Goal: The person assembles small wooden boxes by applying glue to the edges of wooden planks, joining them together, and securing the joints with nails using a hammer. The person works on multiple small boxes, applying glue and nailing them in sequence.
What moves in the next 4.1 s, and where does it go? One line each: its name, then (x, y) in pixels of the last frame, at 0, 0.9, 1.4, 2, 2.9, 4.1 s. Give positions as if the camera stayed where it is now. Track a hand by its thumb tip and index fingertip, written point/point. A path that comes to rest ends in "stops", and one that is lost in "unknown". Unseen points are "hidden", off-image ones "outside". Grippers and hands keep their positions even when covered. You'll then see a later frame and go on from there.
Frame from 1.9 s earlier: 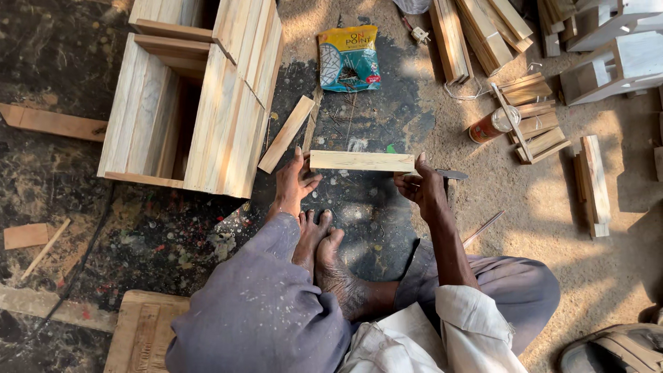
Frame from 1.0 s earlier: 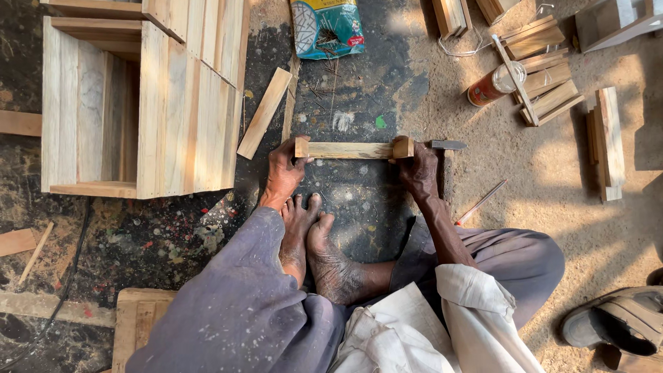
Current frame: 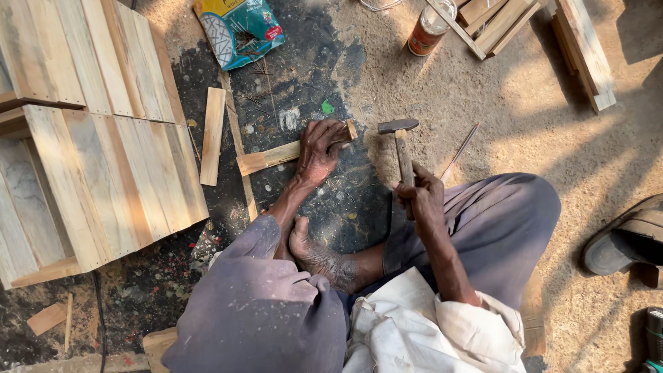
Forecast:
U-shaped wooden frame: (293, 151) (300, 152) (312, 143) (321, 139) (327, 135) (333, 132)
hammer with wooden handle: (404, 157) (378, 169) (385, 163) (389, 158) (219, 173) (258, 161)
left hand: (343, 144)/(343, 125) (345, 147)/(348, 129) (345, 155)/(338, 129) (282, 155)/(260, 133) (289, 147)/(277, 129) (289, 147)/(280, 130)
right hand: (397, 187)/(403, 162) (373, 196)/(386, 169) (391, 183)/(398, 161) (398, 169)/(403, 169) (310, 160)/(285, 138) (325, 160)/(302, 145)

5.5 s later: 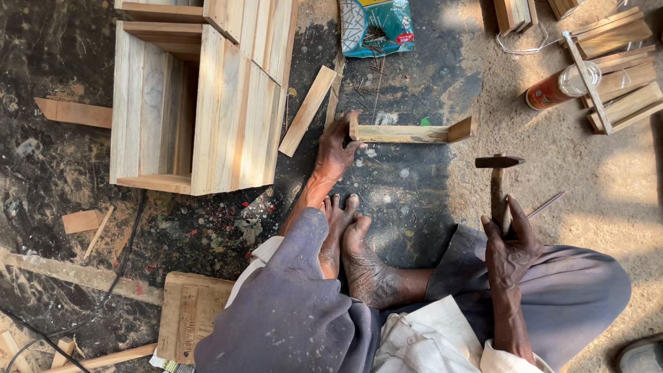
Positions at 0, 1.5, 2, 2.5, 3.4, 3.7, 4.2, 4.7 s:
U-shaped wooden frame: (406, 134) hidden hidden hidden hidden hidden (419, 119) (422, 118)
flat wooden plank: (308, 111) (408, 132) (411, 132) (405, 132) (405, 133) (406, 134) (384, 166) (393, 157)
hammer with wooden handle: (498, 192) (440, 200) (441, 197) (450, 201) stops
left hand: (363, 142)/(357, 115) (362, 153)/(390, 121) (367, 143)/(385, 120) (344, 148)/(346, 124) (337, 147)/(349, 124) (344, 150)/(344, 126) (332, 177)/(338, 160) (338, 118)/(345, 106)
right hand: (486, 219)/(512, 198) (435, 225)/(449, 197) (437, 227)/(454, 200) (459, 145)/(459, 122) (459, 142)/(460, 124) (446, 149)/(470, 112) (469, 132)/(481, 109) (491, 213)/(496, 175)

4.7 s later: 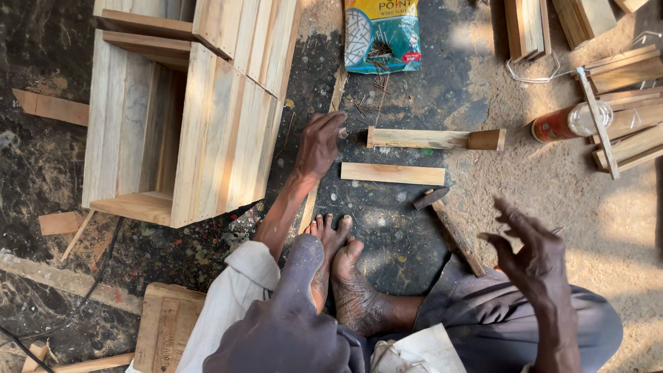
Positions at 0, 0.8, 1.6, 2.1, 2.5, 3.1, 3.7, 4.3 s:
hammer with wooden handle: (451, 227) (451, 227) (451, 227) (451, 227) (451, 227) (442, 222) (495, 224) (471, 215)
left hand: (337, 126)/(345, 115) (370, 51)/(373, 38) (368, 54)/(372, 51) (353, 83)/(354, 82) (346, 82)/(352, 72) (355, 158)/(363, 158) (429, 177)/(439, 172) (434, 175)/(436, 160)
right hand: (488, 239)/(496, 201) (462, 216)/(462, 199) (455, 214)/(460, 195) (456, 212)/(461, 192) (454, 212)/(461, 192) (434, 245)/(446, 212) (462, 242)/(505, 214) (452, 235)/(490, 208)

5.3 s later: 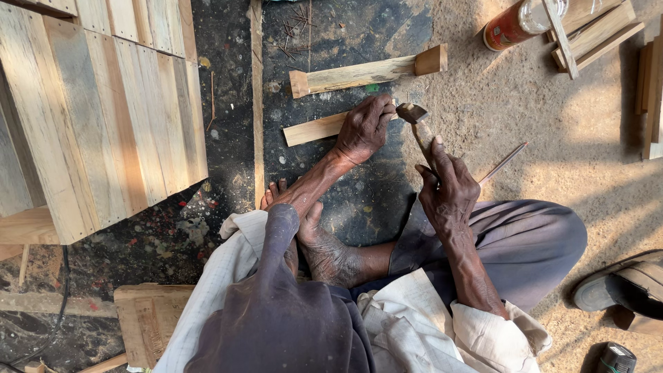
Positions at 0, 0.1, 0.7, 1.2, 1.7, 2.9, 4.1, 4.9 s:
hammer with wooden handle: (425, 140) (424, 140) (431, 138) (430, 140) (424, 140) (387, 156) stops
left hand: (391, 113)/(391, 98) (390, 112)/(390, 98) (393, 115)/(392, 95) (394, 113)/(394, 96) (391, 112)/(392, 98) (261, 54)/(252, 43) (269, 13)/(265, 2) (295, 120)/(295, 115)
right hand: (420, 165)/(435, 138) (420, 165)/(430, 138) (425, 165)/(443, 137) (421, 164)/(437, 136) (426, 164)/(432, 137) (397, 176)/(396, 147) (396, 172)/(400, 142) (389, 176)/(395, 144)

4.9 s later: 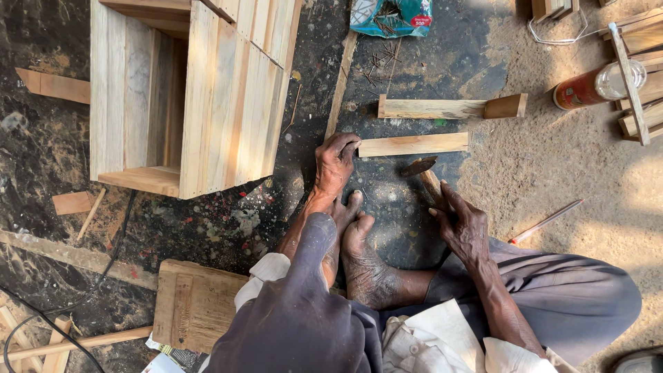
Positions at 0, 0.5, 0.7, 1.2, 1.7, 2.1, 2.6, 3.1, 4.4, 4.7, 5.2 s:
hammer with wooden handle: (433, 188) (434, 188) (434, 187) (436, 187) (437, 187) (422, 167) (408, 160) (427, 165) (405, 158) (417, 163) (454, 205)
left hand: (354, 141)/(356, 137) (369, 140)/(372, 133) (375, 140)/(375, 134) (375, 144)/(376, 138) (379, 144)/(379, 139) (382, 143)/(379, 130) (381, 143)/(379, 128) (368, 145)/(369, 127) (382, 141)/(377, 128) (381, 142)/(375, 131) (347, 148)/(341, 131)
right hand: (433, 210)/(445, 180) (434, 210)/(447, 180) (434, 210)/(447, 180) (436, 211)/(449, 181) (439, 210)/(456, 174) (429, 188)/(436, 162) (421, 184)/(424, 160) (436, 187)/(441, 164) (417, 181)/(418, 158) (426, 187)/(431, 162) (599, 169)/(659, 153)

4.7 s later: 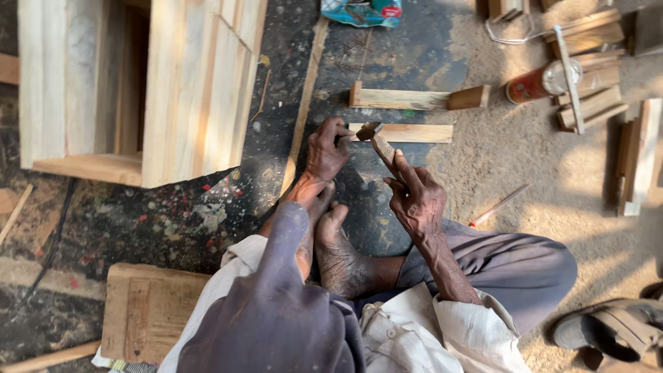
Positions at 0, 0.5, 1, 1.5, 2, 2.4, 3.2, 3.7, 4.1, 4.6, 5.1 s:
hammer with wooden handle: (385, 153) (422, 194) stops
thin wooden glue stick: (569, 80) (569, 80) (579, 88) (611, 118) (590, 94) (605, 95) (582, 90) (633, 125) (491, 124) (402, 113) (404, 114)
left hand: (347, 134)/(342, 122) (314, 140)/(308, 122) (346, 111)/(342, 86) (341, 116)/(343, 101) (344, 118)/(345, 100) (344, 116)/(346, 100) (345, 119)/(345, 102) (347, 117)/(346, 99) (348, 110)/(349, 90) (354, 110)/(355, 87) (355, 110)/(355, 87)
right hand: (393, 178)/(398, 153) (540, 159)/(588, 145) (566, 126)/(575, 117) (602, 127)/(606, 129) (563, 86)/(565, 86) (614, 98)/(613, 101) (589, 89)/(587, 91) (658, 146)/(649, 144) (525, 148)/(522, 140) (445, 134)/(440, 127) (447, 136)/(443, 128)

